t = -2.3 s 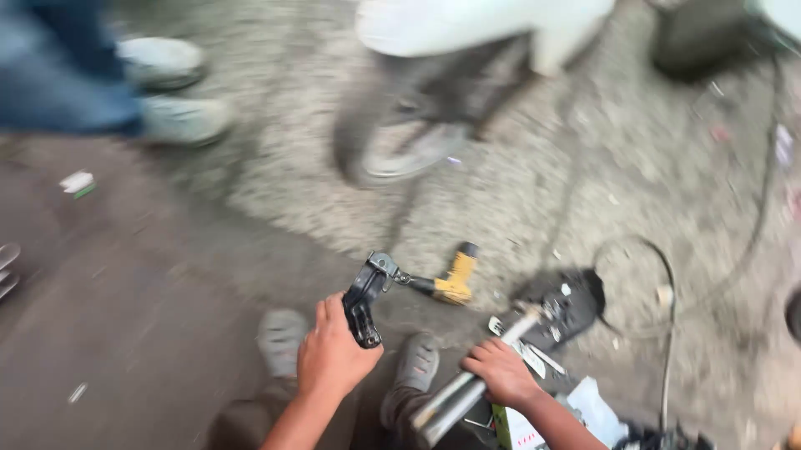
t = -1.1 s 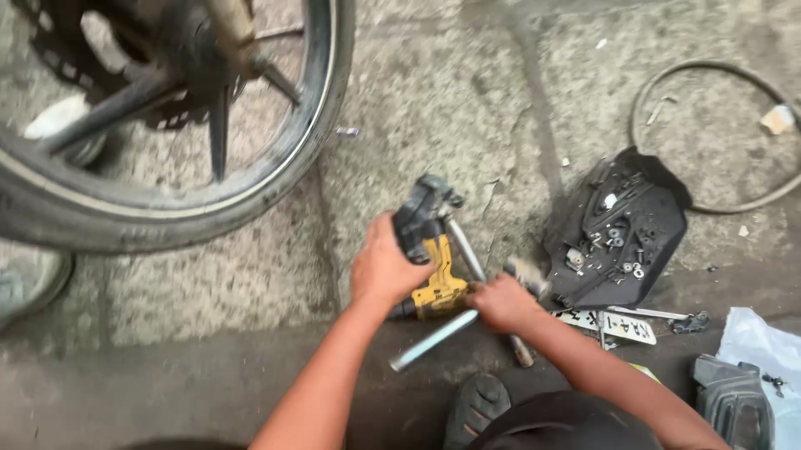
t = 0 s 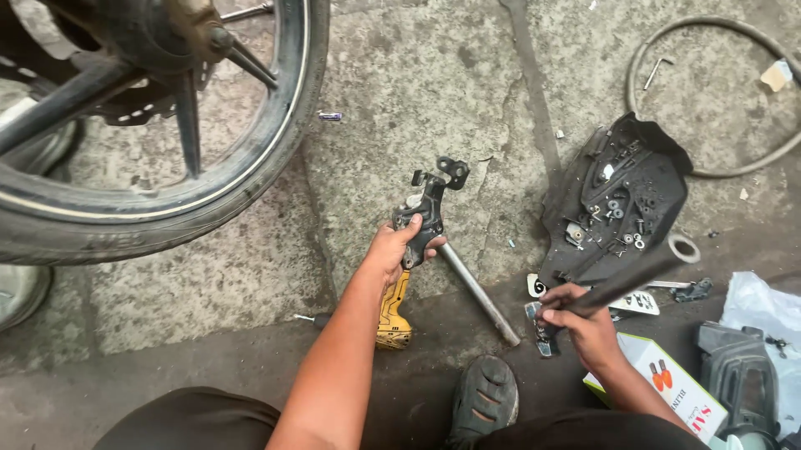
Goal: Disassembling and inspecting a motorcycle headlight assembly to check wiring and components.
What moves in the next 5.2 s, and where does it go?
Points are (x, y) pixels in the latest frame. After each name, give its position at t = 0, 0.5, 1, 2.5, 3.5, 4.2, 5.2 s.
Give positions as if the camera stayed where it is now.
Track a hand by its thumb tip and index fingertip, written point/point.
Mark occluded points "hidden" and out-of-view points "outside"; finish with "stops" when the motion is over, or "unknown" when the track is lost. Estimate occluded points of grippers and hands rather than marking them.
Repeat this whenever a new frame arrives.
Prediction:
black metal mounting bracket: (427, 210) (422, 205) (425, 176) (565, 267) (512, 250) (477, 300) (486, 255)
steel-handled hammer: (609, 294) (582, 292) (532, 293) (494, 341) stops
left hand: (418, 215)/(429, 217) (416, 211)/(417, 217) (411, 223)/(417, 189) (496, 212)/(509, 195) (374, 207)/(398, 180) (409, 259)/(417, 251) (381, 209)/(409, 189)
right hand: (549, 315)/(544, 301) (538, 286)/(539, 262) (514, 303)/(508, 287) (654, 375)/(593, 213) (564, 362)/(589, 204) outside/(549, 251) (556, 310)/(546, 220)

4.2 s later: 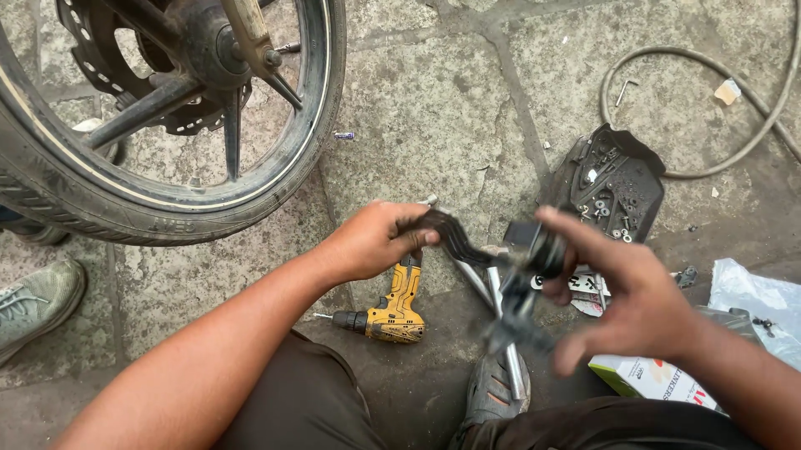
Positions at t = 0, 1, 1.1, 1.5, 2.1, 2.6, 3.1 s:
black metal mounting bracket: (494, 260) (499, 223) (505, 223) (527, 253) (511, 236) (511, 217) (491, 183)
left hand: (437, 240)/(443, 235) (415, 195)/(437, 176) (415, 198)/(438, 173) (464, 287)/(479, 266) (464, 303)/(458, 293) (463, 288)/(461, 276) (464, 259)/(459, 247)
right hand: (583, 365)/(546, 211) (556, 257)/(543, 197) (568, 237)/(529, 225) (578, 204)/(567, 181) (596, 188)/(565, 171) (587, 201)/(558, 149) (537, 238)/(510, 219)

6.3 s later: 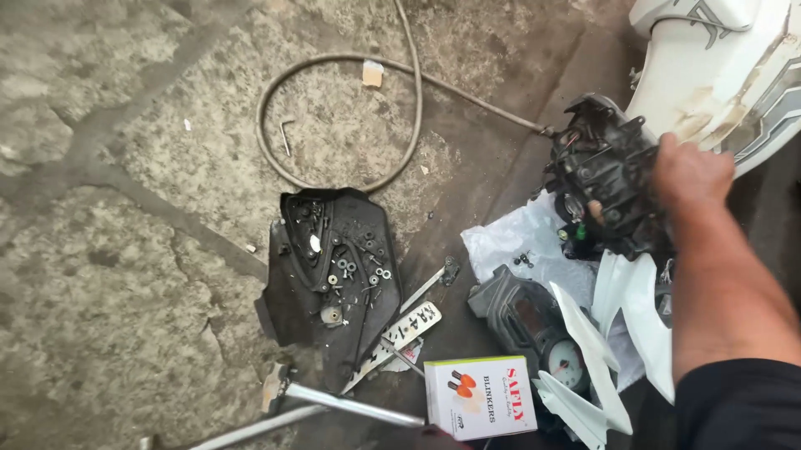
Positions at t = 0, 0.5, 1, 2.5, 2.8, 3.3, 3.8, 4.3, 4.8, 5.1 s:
black headlight assembly with wiring: (609, 181) (627, 138) hidden hidden outside outside outside outside outside outside
right hand: (676, 151)/(675, 148) outside unknown

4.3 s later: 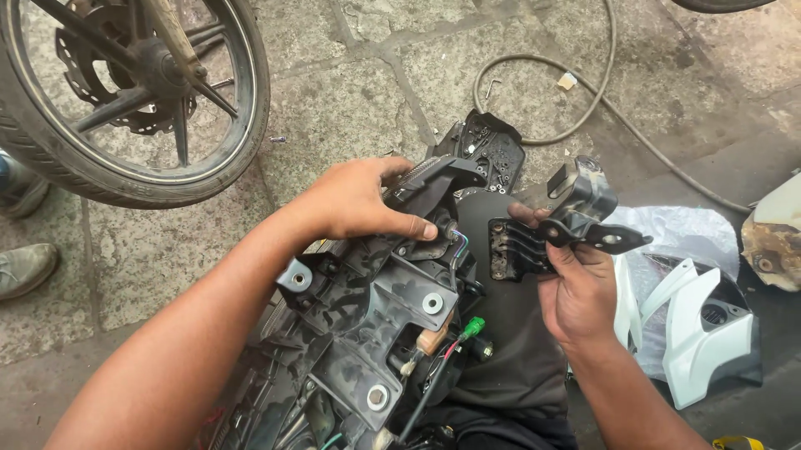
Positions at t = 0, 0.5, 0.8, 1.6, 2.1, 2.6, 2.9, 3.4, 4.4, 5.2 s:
black metal mounting bracket: (563, 230) (545, 224) (536, 232) (555, 257) (586, 238) (569, 249) (571, 256) (533, 243) (479, 252) (476, 244)
black headlight assembly with wiring: (363, 325) (364, 328) (366, 327) (367, 318) (372, 311) (372, 315) (376, 313) (373, 316) (371, 320) (380, 316)
left hand: (424, 240)/(404, 171) (421, 243)/(399, 170) (425, 243)/(399, 170) (424, 242)/(406, 177) (424, 243)/(405, 179) (425, 245)/(404, 178) (426, 240)/(406, 177) (426, 237)/(400, 173) (425, 238)/(402, 176) (410, 222)/(399, 176)
right hand: (552, 236)/(541, 218) (563, 222)/(533, 201) (550, 242)/(528, 216) (574, 274)/(544, 240) (636, 247)/(611, 218) (582, 270)/(615, 228) (574, 263)/(623, 255) (528, 251)/(559, 236) (482, 279)/(485, 257) (499, 257)/(480, 227)

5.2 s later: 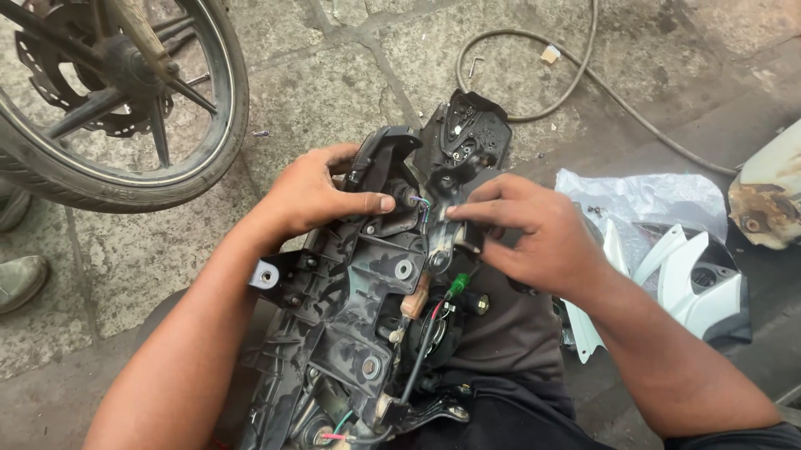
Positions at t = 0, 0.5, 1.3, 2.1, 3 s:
black metal mounting bracket: (453, 228) (437, 224) (434, 217) (444, 205) (432, 209)
black headlight assembly with wiring: (363, 306) (355, 307) (360, 297) (372, 282) (365, 286)
left hand: (386, 210)/(373, 162) (381, 212)/(375, 161) (366, 195)/(373, 159) (371, 202)/(375, 157) (368, 206)/(373, 158)
right hand: (477, 239)/(456, 210) (462, 250)/(435, 224) (443, 224)/(414, 199) (445, 229)/(464, 205) (523, 332)/(454, 227)

